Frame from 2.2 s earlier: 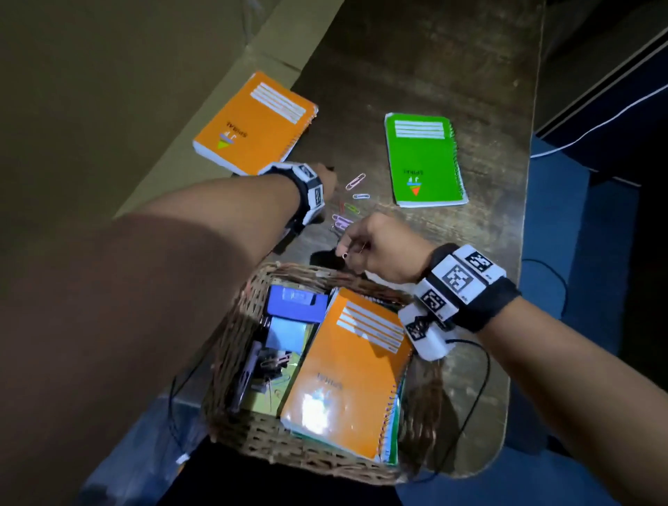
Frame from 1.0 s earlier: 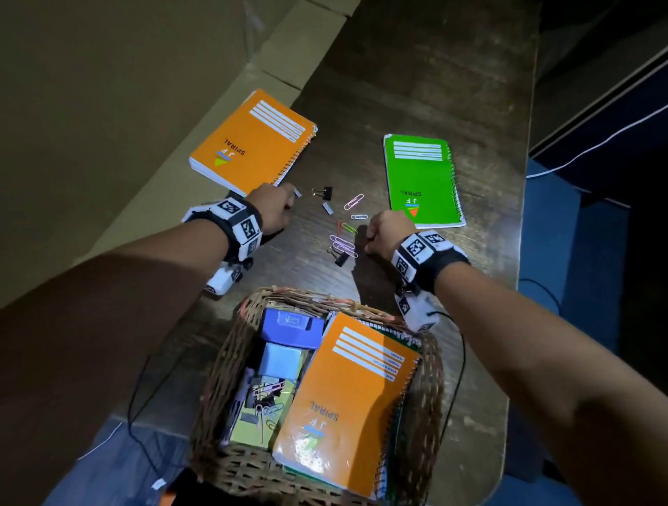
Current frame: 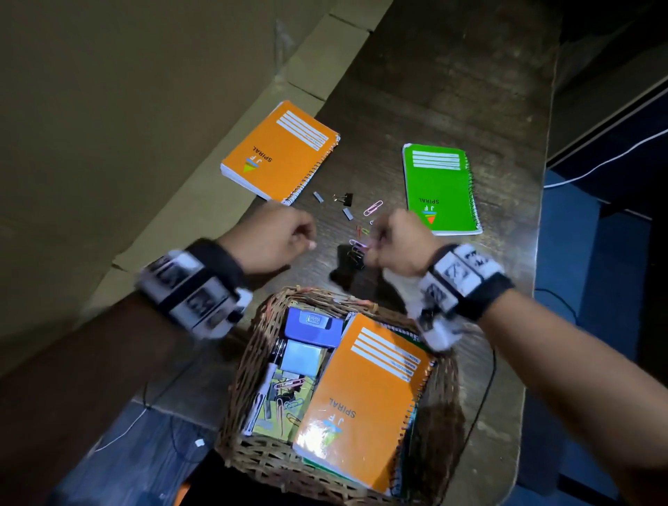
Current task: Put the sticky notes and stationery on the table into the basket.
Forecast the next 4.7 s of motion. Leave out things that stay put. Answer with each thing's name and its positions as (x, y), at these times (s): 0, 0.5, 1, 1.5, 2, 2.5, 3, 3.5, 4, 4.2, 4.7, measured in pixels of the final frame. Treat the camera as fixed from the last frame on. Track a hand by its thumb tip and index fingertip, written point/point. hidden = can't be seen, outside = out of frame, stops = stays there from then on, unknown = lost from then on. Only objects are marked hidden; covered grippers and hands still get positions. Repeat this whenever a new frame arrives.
black binder clip: (355, 258) (363, 261) (346, 241) (302, 311) hidden hidden hidden hidden hidden hidden hidden
light blue paper clip: (378, 223) (378, 223) (378, 223) (378, 223) (378, 223) (378, 223) (378, 226) (370, 257) hidden hidden hidden
pink paper clip: (359, 245) (359, 245) (359, 245) (363, 242) (312, 349) hidden hidden hidden hidden hidden hidden
left hand: (314, 244)/(312, 245) (360, 271)/(366, 255) (350, 251)/(353, 237) (306, 326)/(312, 309) (263, 362)/(281, 354) (317, 209)/(324, 210) (317, 196)/(316, 199) (316, 322)/(318, 323) (260, 322)/(279, 322) (296, 238)/(300, 233) (349, 202)/(342, 193)
right hand: (369, 261)/(375, 257) (377, 309)/(384, 305) (390, 267)/(387, 258) (378, 261)/(381, 261) (332, 342)/(323, 343) (392, 223)/(386, 219) (389, 224)/(388, 229) (387, 257)/(370, 256) (332, 339)/(308, 339) (375, 239)/(361, 234) (377, 221)/(370, 214)

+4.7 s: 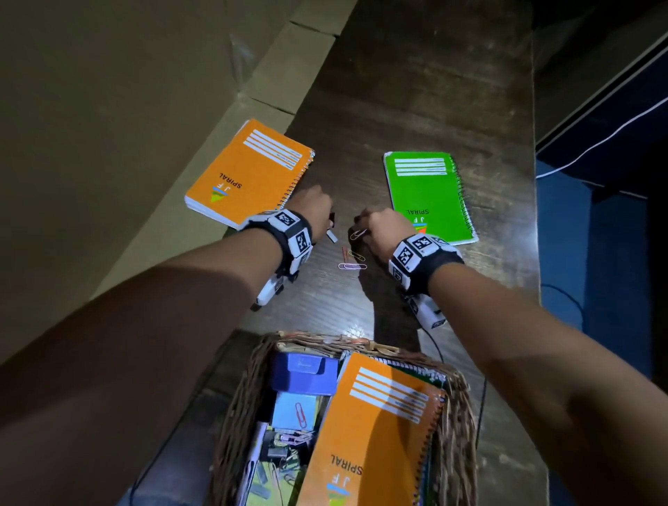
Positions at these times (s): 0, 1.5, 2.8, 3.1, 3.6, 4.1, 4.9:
green paper clip: (358, 256) (358, 256) (368, 254) (334, 345) hidden hidden hidden
left hand: (332, 223)/(323, 213) (245, 359)/(253, 346) (287, 269)/(288, 264) (281, 438)/(286, 429) (243, 425)/(250, 409) (331, 242)/(346, 242) (320, 260)/(320, 263)
right hand: (364, 240)/(356, 233) (327, 372)/(310, 366) (380, 254)/(369, 250) (355, 334)/(333, 344) (317, 422)/(284, 434) (358, 263)/(352, 256) (364, 264)/(365, 266)

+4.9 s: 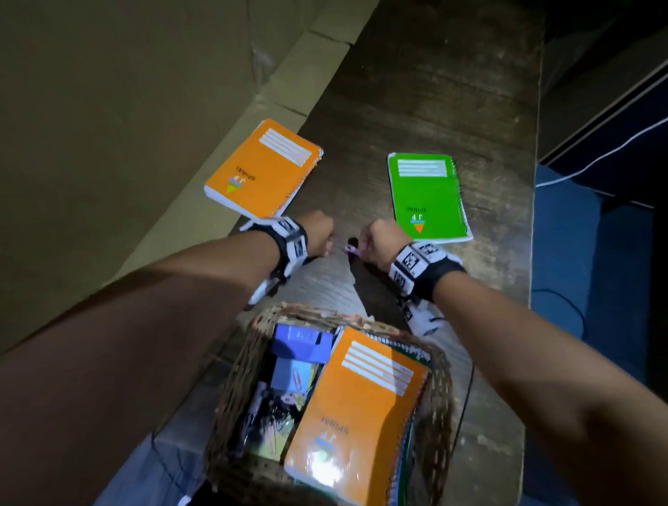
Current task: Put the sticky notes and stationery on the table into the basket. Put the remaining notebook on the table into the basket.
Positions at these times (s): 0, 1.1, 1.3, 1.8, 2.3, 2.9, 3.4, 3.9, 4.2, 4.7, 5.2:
left hand: (322, 248)/(322, 252) (264, 428)/(266, 430) (245, 361)/(249, 355) (223, 178)/(203, 165) (235, 169)/(223, 176) (235, 163)/(225, 170) (316, 241)/(311, 239) (332, 401)/(350, 379) (330, 416)/(340, 390) (334, 414)/(330, 381) (338, 426)/(327, 377)
right hand: (361, 253)/(362, 255) (318, 348)/(291, 350) (341, 329)/(316, 331) (313, 219)/(312, 206) (292, 192)/(295, 187) (297, 199)/(307, 186) (389, 285)/(396, 259) (415, 438)/(415, 414) (421, 449)/(414, 438) outside/(396, 445) outside/(388, 439)

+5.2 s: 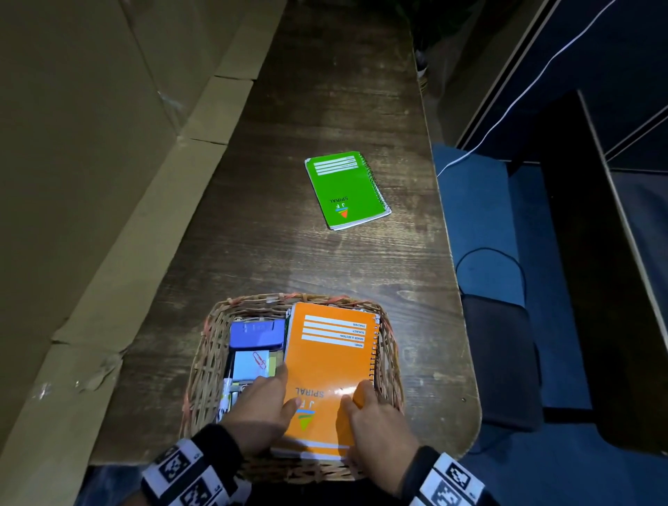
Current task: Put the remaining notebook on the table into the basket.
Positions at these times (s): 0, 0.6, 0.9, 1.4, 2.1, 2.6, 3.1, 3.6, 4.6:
left hand: (301, 392)/(287, 357) (301, 358)/(289, 351) (305, 190)/(309, 187) (327, 189)/(334, 190) (339, 168)/(346, 113) (338, 232)/(339, 219) (298, 368)/(287, 349) (303, 393)/(283, 338) (282, 505)/(277, 470)
right hand: (359, 452)/(350, 392) (365, 296)/(370, 280) (372, 197)/(382, 199) (361, 208)/(392, 187) (397, 157)/(393, 141) (455, 202)/(448, 185) (365, 367)/(380, 312) (357, 386)/(358, 337) (332, 317)/(324, 302)

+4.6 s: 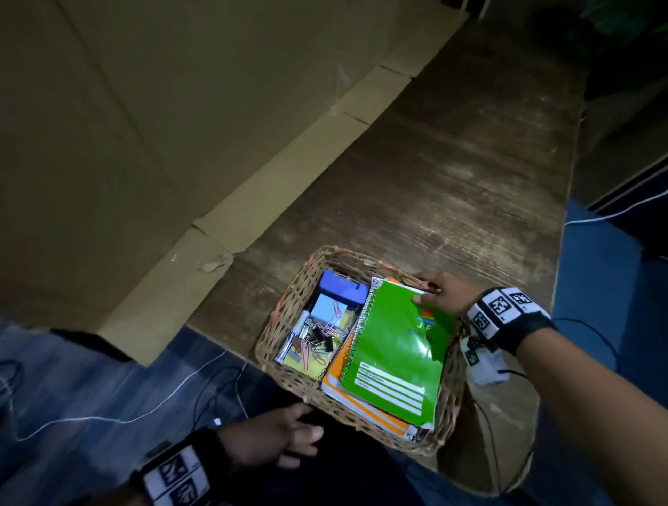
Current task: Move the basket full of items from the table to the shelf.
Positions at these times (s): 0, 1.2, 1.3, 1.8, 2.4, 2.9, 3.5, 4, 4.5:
left hand: (327, 427)/(319, 405) (327, 372)/(319, 326) (324, 366)/(320, 323) (335, 322)/(352, 287) (450, 227)/(469, 200) (481, 207)/(494, 187) (503, 172)/(494, 163) (500, 170)/(494, 163) (494, 182)/(496, 167)
right hand: (416, 302)/(412, 287) (433, 399)/(442, 366) (432, 398)/(438, 368) (455, 369)/(460, 347) (573, 273)/(573, 258) (592, 239)/(587, 230) (593, 204)/(598, 196) (597, 205)/(598, 196) (606, 200)/(618, 197)

